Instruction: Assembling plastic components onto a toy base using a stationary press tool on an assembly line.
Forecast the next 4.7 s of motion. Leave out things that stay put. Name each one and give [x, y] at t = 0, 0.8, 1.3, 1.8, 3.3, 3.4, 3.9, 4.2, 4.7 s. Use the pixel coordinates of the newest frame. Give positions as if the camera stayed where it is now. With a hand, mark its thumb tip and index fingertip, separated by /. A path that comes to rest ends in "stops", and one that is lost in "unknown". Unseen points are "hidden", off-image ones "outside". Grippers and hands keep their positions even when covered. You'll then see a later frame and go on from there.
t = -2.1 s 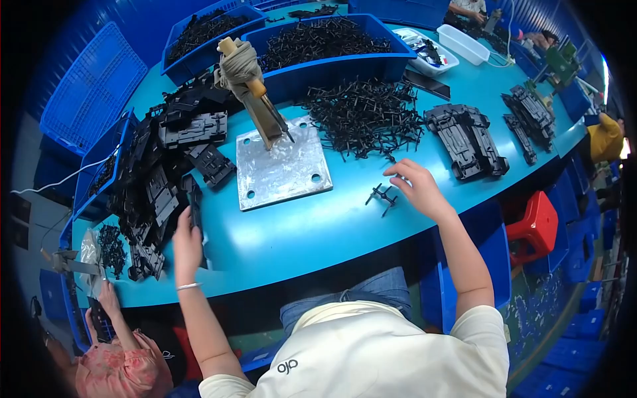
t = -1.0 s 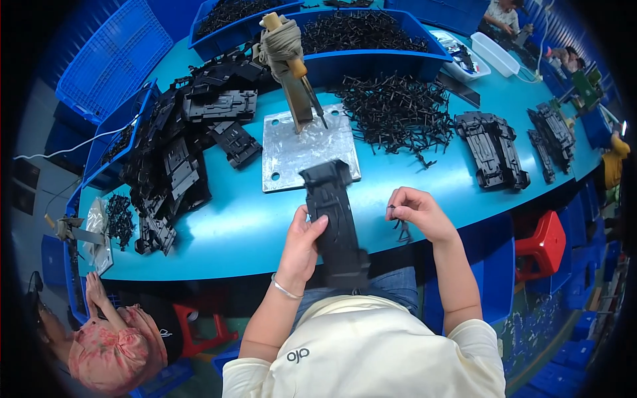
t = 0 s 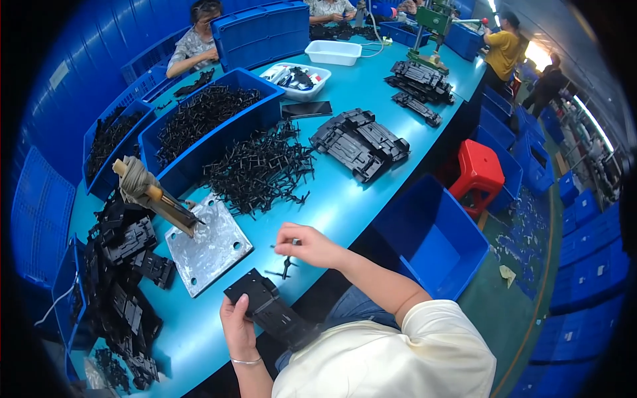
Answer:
black toy car chassis: [271, 310] [277, 298] [277, 302] [280, 303] [274, 308] [272, 308] [252, 262] [229, 272] [245, 286]
small black plastic axle piece: [286, 260] [276, 286] [276, 292] [276, 289] [262, 295] [262, 296] [259, 264] hidden hidden
left hand: [245, 297]/[242, 285] [259, 290]/[263, 280] [256, 293]/[261, 279] [263, 295]/[263, 280] [257, 295]/[243, 282] [257, 296]/[242, 283] [268, 290]/[230, 269] [243, 289]/[212, 265] [214, 267]/[220, 254]
right hand: [277, 252]/[282, 255] [281, 277]/[282, 277] [280, 277]/[281, 278] [278, 275]/[282, 278] [272, 297]/[263, 270] [270, 299]/[263, 270] [260, 272]/[262, 238] [259, 299]/[228, 276] [245, 254]/[240, 247]

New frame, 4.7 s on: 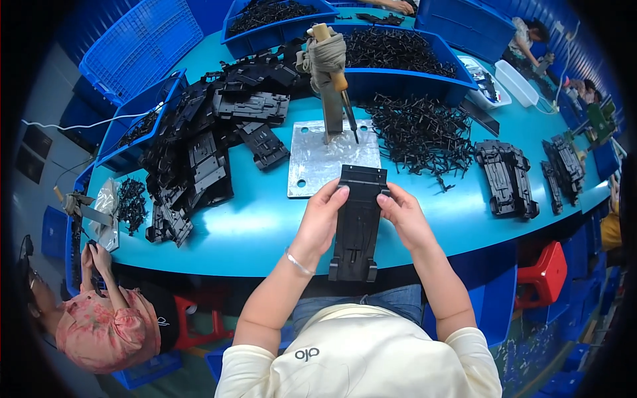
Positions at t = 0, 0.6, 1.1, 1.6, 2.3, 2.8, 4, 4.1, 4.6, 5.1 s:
black toy car chassis: [357, 224] [365, 194] [365, 194] [365, 195] [364, 195] [363, 195] [347, 192] stops
left hand: [346, 188]/[356, 180] [352, 151]/[360, 154] [353, 150]/[360, 154] [352, 150]/[360, 155] [352, 149]/[361, 153] [351, 148]/[359, 154] [334, 149]/[341, 154] stops
right hand: [380, 197]/[374, 186] [383, 156]/[379, 158] stops

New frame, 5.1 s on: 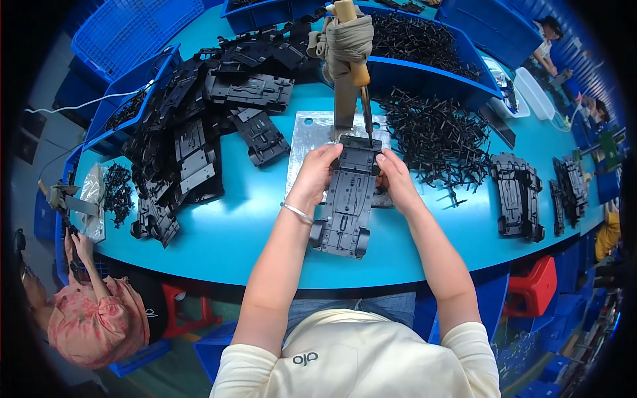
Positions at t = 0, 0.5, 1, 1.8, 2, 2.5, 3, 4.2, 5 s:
black toy car chassis: [348, 197] [352, 198] [357, 189] [370, 176] [371, 177] [371, 177] [363, 172] [355, 164] [357, 164]
left hand: [339, 144]/[346, 150] [339, 144]/[347, 151] [349, 140]/[353, 149] [365, 128]/[373, 134] [366, 127]/[375, 133] [364, 127]/[373, 133] [363, 123]/[373, 133] stops
right hand: [378, 157]/[371, 160] [381, 156]/[372, 160] [387, 149]/[380, 155] [410, 139]/[401, 145] [410, 138]/[402, 145] [410, 139]/[402, 145] [405, 141]/[393, 145] [402, 142]/[386, 141] [402, 142]/[388, 140]

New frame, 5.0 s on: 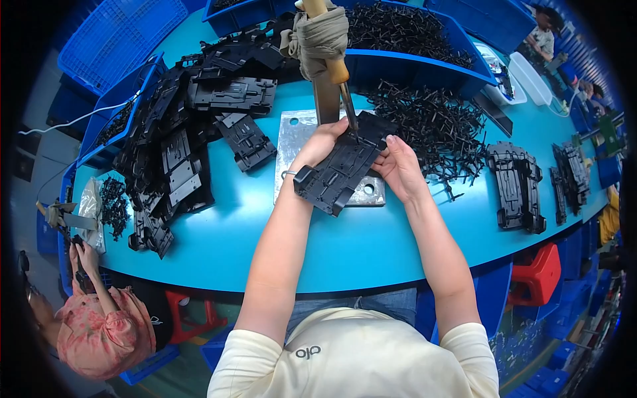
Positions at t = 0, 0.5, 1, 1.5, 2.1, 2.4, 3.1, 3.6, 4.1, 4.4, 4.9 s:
black toy car chassis: [345, 163] [344, 155] [336, 148] [336, 147] [337, 148] [337, 147] [336, 147] [336, 147] [370, 183] [357, 246] [369, 265]
small black plastic axle piece: hidden hidden hidden hidden hidden hidden hidden hidden hidden [370, 202] [389, 234]
left hand: [345, 121]/[359, 128] [327, 153]/[324, 156] [318, 137]/[304, 144] [317, 138]/[305, 143] [317, 137]/[305, 142] [317, 136]/[305, 141] [317, 138]/[303, 145] [317, 137]/[303, 143] [363, 216]/[349, 181] [349, 259]/[352, 236] [357, 292]/[358, 268]
right hand: [392, 137]/[377, 135] [383, 138]/[375, 132] [377, 144]/[375, 141] [381, 140]/[377, 142] [382, 140]/[376, 141] [382, 139]/[377, 141] [385, 139]/[376, 141] [386, 140]/[377, 141] [398, 155]/[394, 163] [413, 194]/[408, 192] [416, 241]/[413, 231]

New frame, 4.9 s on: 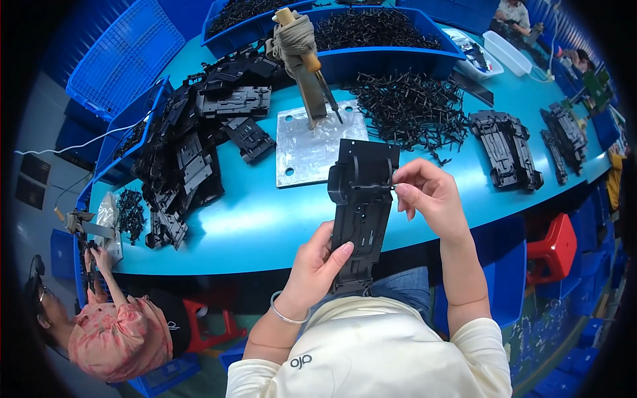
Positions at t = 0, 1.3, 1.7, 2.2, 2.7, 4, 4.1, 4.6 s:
black toy car chassis: [360, 217] [516, 153] stops
black toy car chassis: [247, 143] [247, 143] [236, 149] [237, 164] [278, 213] [340, 254] [340, 252] [338, 241]
small black plastic axle piece: [439, 163] [439, 163] [439, 163] [439, 163] [445, 146] [424, 207] [419, 212] [412, 181]
left hand: [353, 245]/[353, 225] [261, 130]/[244, 117] [241, 165]/[231, 146] [222, 178]/[226, 155] [246, 247]/[274, 196] [320, 236]/[367, 236] [329, 240]/[367, 236] [328, 230]/[345, 215]
right hand: [398, 188]/[395, 182] [493, 149]/[505, 128] [454, 184]/[457, 177] [409, 187]/[410, 178] [446, 155]/[453, 144] [426, 194]/[427, 193] [418, 199]/[417, 195] [418, 175]/[423, 169]

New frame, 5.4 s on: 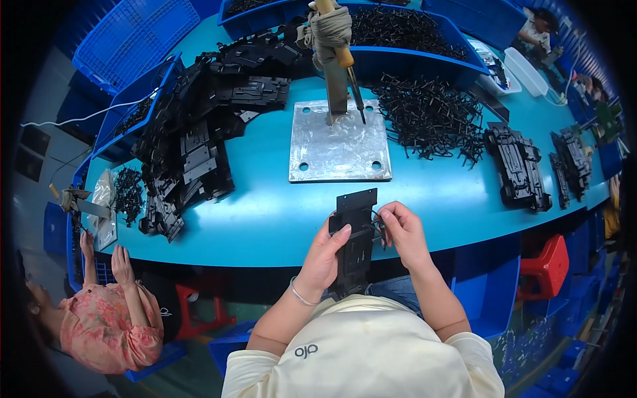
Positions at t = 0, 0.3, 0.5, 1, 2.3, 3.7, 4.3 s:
small black plastic axle piece: [377, 228] [370, 224] [369, 224] [357, 220] [364, 219] [357, 222] [359, 221]
left hand: [348, 227]/[355, 210] [352, 226]/[355, 209] [353, 228]/[357, 211] [354, 222]/[345, 211] [355, 215]/[349, 207] [340, 230]/[340, 226] [343, 226]/[343, 223]
right hand: [384, 211]/[378, 219] [383, 211]/[380, 218] [380, 213]/[378, 218] [371, 217]/[373, 218] [369, 228]/[372, 226] [355, 231]/[364, 209] [356, 229]/[364, 210]

